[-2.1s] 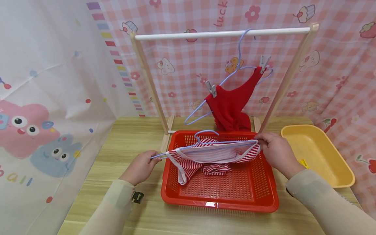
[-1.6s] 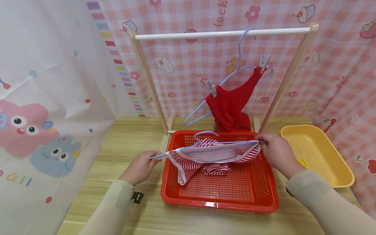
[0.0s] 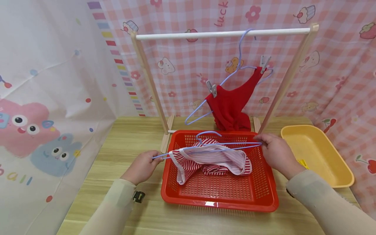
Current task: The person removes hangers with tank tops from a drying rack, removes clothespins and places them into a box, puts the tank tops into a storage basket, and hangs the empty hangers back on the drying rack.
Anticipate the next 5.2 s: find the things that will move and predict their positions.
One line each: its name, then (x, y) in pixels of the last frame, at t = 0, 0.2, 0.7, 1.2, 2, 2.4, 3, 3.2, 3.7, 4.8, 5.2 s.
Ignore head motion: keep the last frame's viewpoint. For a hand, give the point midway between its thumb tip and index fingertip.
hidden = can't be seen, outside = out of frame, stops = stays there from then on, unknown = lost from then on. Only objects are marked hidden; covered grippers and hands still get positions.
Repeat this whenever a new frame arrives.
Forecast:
purple wire hanger: (206, 146) (206, 146) (207, 145) (210, 144) (217, 144) (220, 144) (222, 144) (223, 144) stops
left hand: (163, 158) (164, 158) (166, 158) (166, 160) (173, 159) (175, 157) (181, 156) (184, 159) (185, 157) (184, 158) (182, 160)
right hand: (254, 141) (253, 142) (251, 142) (242, 141) (222, 142) (217, 144) (220, 142) (222, 141) (223, 142) stops

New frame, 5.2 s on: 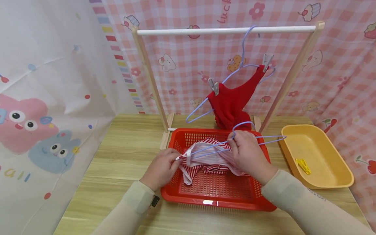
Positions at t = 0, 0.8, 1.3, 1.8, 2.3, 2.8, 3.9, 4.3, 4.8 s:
purple wire hanger: (227, 142) (231, 140) (235, 139) (237, 138) (237, 137) (237, 136) (230, 130) (231, 122) (237, 109)
right hand: (226, 140) (230, 138) (233, 136) (236, 133) (236, 132) (237, 131) (229, 122) (229, 114) (235, 98)

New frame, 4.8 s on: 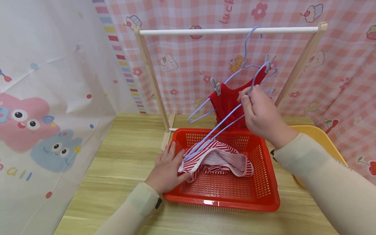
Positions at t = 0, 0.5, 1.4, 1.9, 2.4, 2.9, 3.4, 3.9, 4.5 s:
purple wire hanger: (239, 109) (248, 88) (261, 71) (265, 70) (263, 75) (263, 76) (264, 76) stops
right hand: (237, 98) (248, 78) (260, 58) (264, 57) (262, 65) (262, 66) (263, 66) (265, 71) (264, 86)

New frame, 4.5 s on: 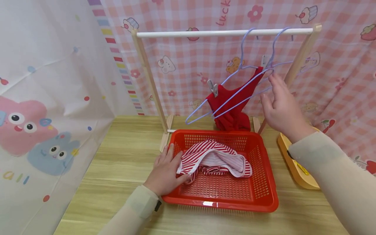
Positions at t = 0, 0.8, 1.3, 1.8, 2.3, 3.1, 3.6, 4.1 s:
right hand: (261, 87) (251, 134) (249, 151) stops

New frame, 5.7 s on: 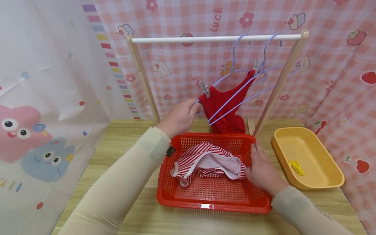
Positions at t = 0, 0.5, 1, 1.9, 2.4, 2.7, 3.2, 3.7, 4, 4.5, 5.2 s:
purple wire hanger with gray clothespins: (228, 74) (222, 71) (217, 69) (207, 69) (202, 71) (200, 72) (200, 76) (195, 84) (192, 90) (186, 100) (186, 116)
red tank top: (224, 106) (221, 103) (218, 102) (213, 102) (211, 103) (210, 104) (209, 107) (207, 113) (205, 116) (202, 120) (203, 125)
left hand: (200, 104) (197, 101) (192, 101) (185, 103) (182, 107) (181, 109) (179, 114) (176, 122) (173, 125) (169, 135) (167, 145)

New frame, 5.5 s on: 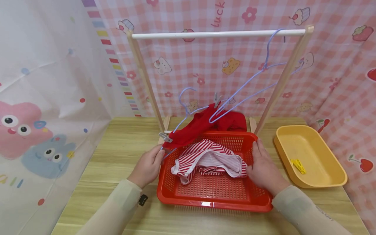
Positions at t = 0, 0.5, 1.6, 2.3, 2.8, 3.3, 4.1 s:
purple wire hanger with gray clothespins: (187, 117) (190, 122) (194, 132) (198, 137) (201, 141) (207, 145) (216, 152)
red tank top: (204, 125) (205, 127) (205, 129) (204, 128) (204, 129) (206, 130) (211, 135)
left hand: (168, 146) (167, 150) (166, 157) (167, 160) (170, 161) (174, 160) (179, 164)

